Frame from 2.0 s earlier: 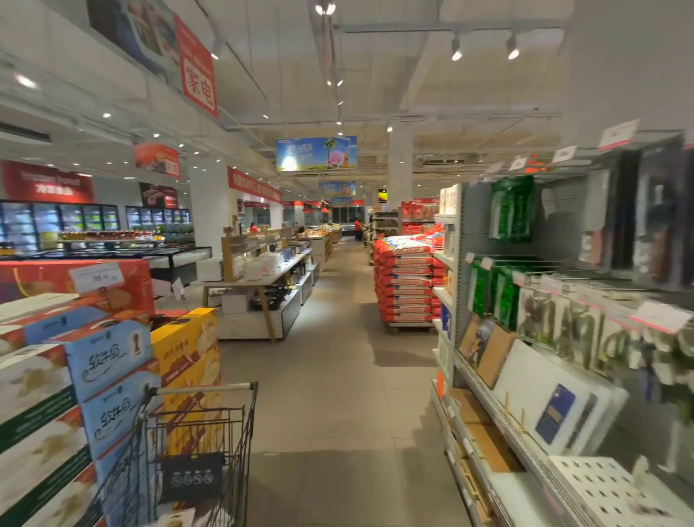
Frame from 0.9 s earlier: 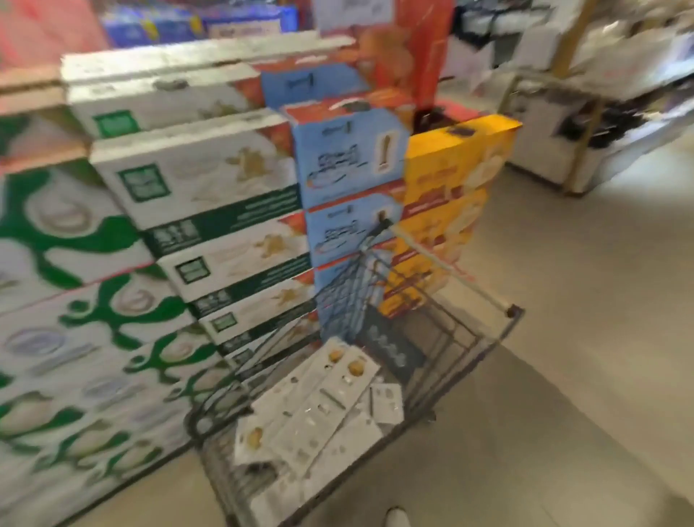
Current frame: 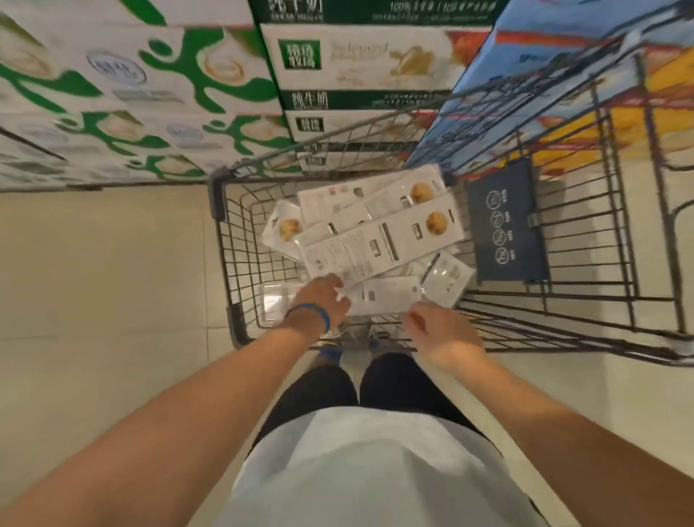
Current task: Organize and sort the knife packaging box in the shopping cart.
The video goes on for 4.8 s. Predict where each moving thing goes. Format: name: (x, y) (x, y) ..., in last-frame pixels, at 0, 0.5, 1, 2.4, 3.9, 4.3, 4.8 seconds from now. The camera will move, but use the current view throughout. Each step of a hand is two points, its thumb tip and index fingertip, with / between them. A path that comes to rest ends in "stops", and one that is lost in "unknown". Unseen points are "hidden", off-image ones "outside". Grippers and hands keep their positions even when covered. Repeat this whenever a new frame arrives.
black-handled cleaver in black package: (383, 242) (391, 237) (407, 207) (303, 152) (217, 282) (223, 293) (215, 302)
wood-handled knife in white and yellow package: (363, 297) (363, 297) (363, 297) (363, 297) (363, 297) (284, 301) (313, 296)
left hand: (347, 297)/(341, 284) (364, 276)/(357, 227) (369, 226)/(354, 240) (320, 162)/(303, 158) (210, 250)/(221, 267) (212, 270)/(205, 298) (198, 272)/(187, 298)
right hand: (405, 313)/(412, 331) (413, 272)/(410, 268) (431, 217)/(412, 236) (471, 101)/(406, 151) (213, 269)/(208, 278) (297, 310)/(298, 297) (331, 288)/(326, 280)

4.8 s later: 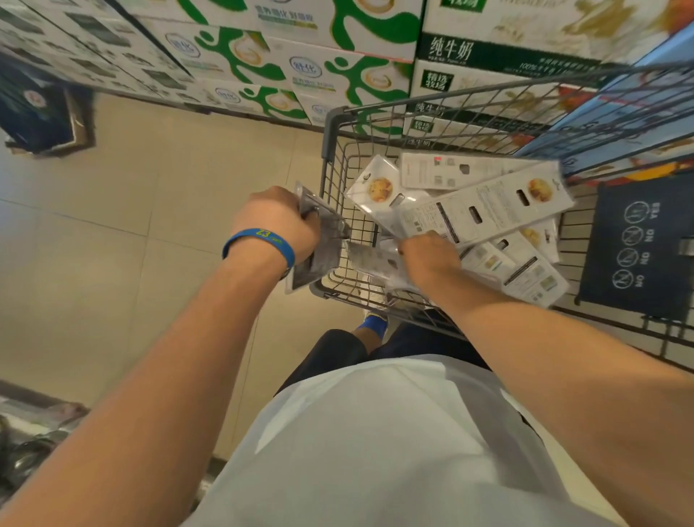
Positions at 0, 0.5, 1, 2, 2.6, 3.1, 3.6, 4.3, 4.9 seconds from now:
black-handled cleaver in black package: (317, 239) (328, 251) (321, 253) (323, 247) stops
wood-handled knife in white and yellow package: (390, 264) (460, 230) (420, 215) outside (592, 208) (491, 165) (473, 183) stops
steel-handled cleaver in black package: (382, 196) (382, 196) (382, 196) (382, 196) (382, 196) (382, 196) (448, 234) (547, 127) outside
left hand: (305, 206)/(289, 228) (316, 221)/(301, 235) (319, 224)/(277, 178) (601, 129)/(585, 138) (472, 221)/(455, 256) (423, 267)/(423, 279) (420, 260)/(424, 267) (476, 163)/(468, 174) outside/(658, 37)
right hand: (415, 261)/(411, 252) (494, 259)/(493, 252) (457, 240)/(462, 243) outside (623, 202)/(608, 207) (512, 175)/(503, 192) (463, 294)/(474, 239) (581, 198)/(550, 191) outside/(669, 150)

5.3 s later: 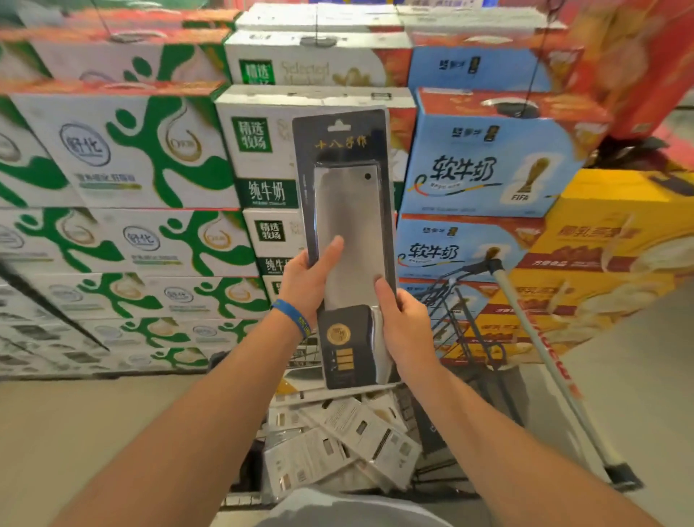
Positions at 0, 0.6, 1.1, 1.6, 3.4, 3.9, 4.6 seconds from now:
steel-handled cleaver in black package: (347, 248) (359, 262) (322, 280) (474, 248) (389, 380) stops
steel-handled cleaver in black package: (371, 437) (371, 437) (371, 437) (371, 437) (367, 435) (272, 362) (309, 273)
folding cart child seat with dark flap: (428, 424) (422, 397) (418, 393) (396, 401) stops
left hand: (345, 242)/(346, 249) (355, 258)/(349, 264) (312, 277)/(291, 301) (375, 330)/(367, 348) (297, 454)/(302, 465) (285, 441)/(287, 447) (273, 262)/(281, 269)
right hand: (382, 276)/(384, 314) (449, 351)/(457, 328) (352, 344)/(355, 332) (471, 298)/(471, 315) (335, 436)/(335, 408) (286, 391)/(286, 388) (328, 265)/(318, 262)

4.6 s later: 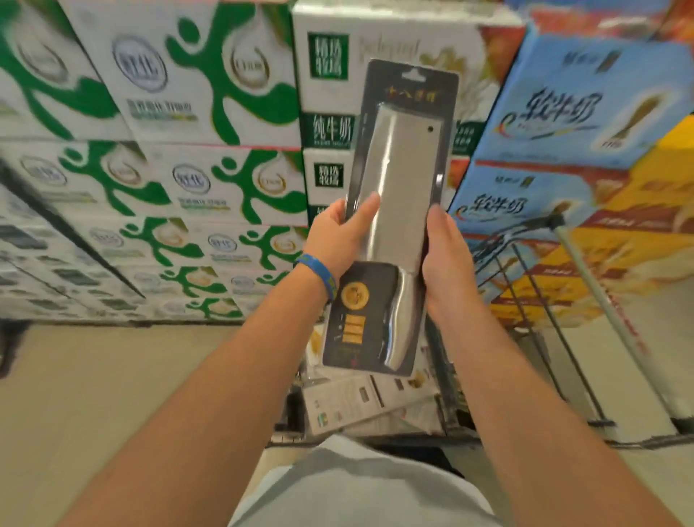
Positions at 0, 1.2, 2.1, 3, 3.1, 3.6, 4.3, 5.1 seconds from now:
steel-handled cleaver in black package: (390, 217) outside (508, 282) (532, 356) (537, 371) (565, 457) stops
black-handled cleaver in black package: (363, 398) (363, 398) (363, 398) (363, 398) (367, 376) (332, 347) (394, 205) (380, 277)
left hand: (379, 198)/(375, 209) (504, 283)/(493, 275) (397, 397)/(403, 412) (325, 409)/(346, 376) (327, 399)/(344, 376) (322, 346)/(292, 318) (348, 271)/(340, 289) (372, 265)/(329, 250)
right hand: (434, 205)/(415, 202) (597, 272)/(589, 279) (478, 334)/(477, 329) (384, 418)/(383, 375) (380, 412)/(378, 367) (352, 359)/(355, 354) (411, 176)/(391, 202) (376, 284)/(391, 239)

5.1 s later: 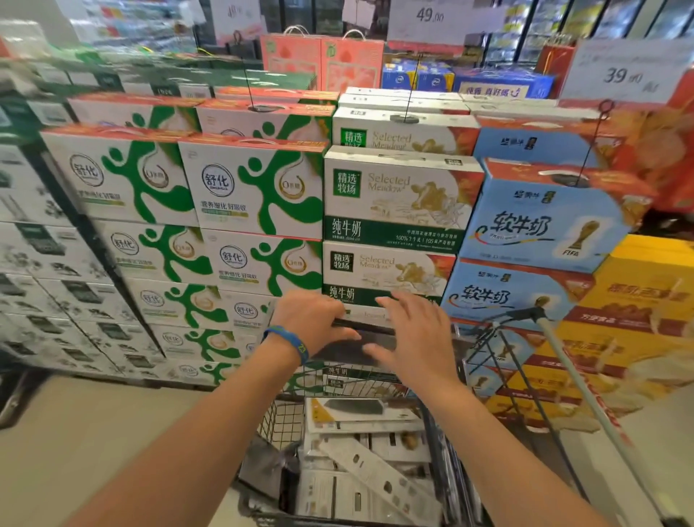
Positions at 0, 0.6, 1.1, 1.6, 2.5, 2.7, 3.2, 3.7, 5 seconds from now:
black-handled cleaver in black package: (369, 339) (408, 290) (404, 311) (338, 354) (242, 415) (238, 431) (245, 441) (285, 471) (285, 471)
steel-handled cleaver in black package: (347, 498) (347, 498) (347, 498) (347, 498) (347, 498) (347, 498) (347, 498) (340, 493) (360, 421)
narrow white knife package: (380, 478) (380, 478) (380, 478) (380, 478) (380, 478) (380, 478) (380, 478) (380, 478) (326, 449)
left hand: (364, 329)/(332, 316) (379, 302)/(340, 252) (386, 296)/(382, 310) (339, 348)/(344, 328) (237, 433)/(246, 416) (246, 411)/(249, 401) (280, 456)/(271, 440) (290, 459)/(285, 447) (318, 460)/(300, 436)
right hand: (367, 347)/(381, 312) (404, 292)/(421, 288) (415, 280)/(419, 291) (353, 329)/(359, 325) (236, 432)/(246, 425) (237, 454)/(246, 465) (302, 478)/(305, 474) (324, 502)/(321, 471) (357, 410)/(353, 416)

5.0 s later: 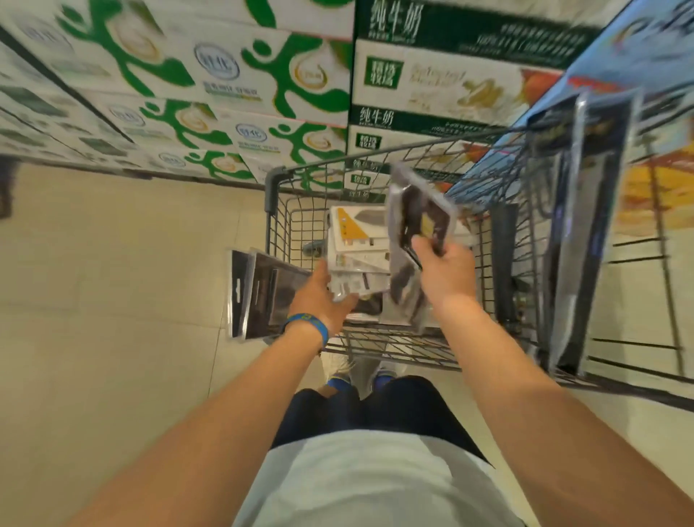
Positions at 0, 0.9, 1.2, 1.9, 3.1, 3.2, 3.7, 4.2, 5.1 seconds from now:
steel-handled cleaver in black package: (418, 248) hidden hidden hidden outside (619, 240) (616, 221) (616, 221) hidden
narrow white knife package: (363, 272) (419, 268) stops

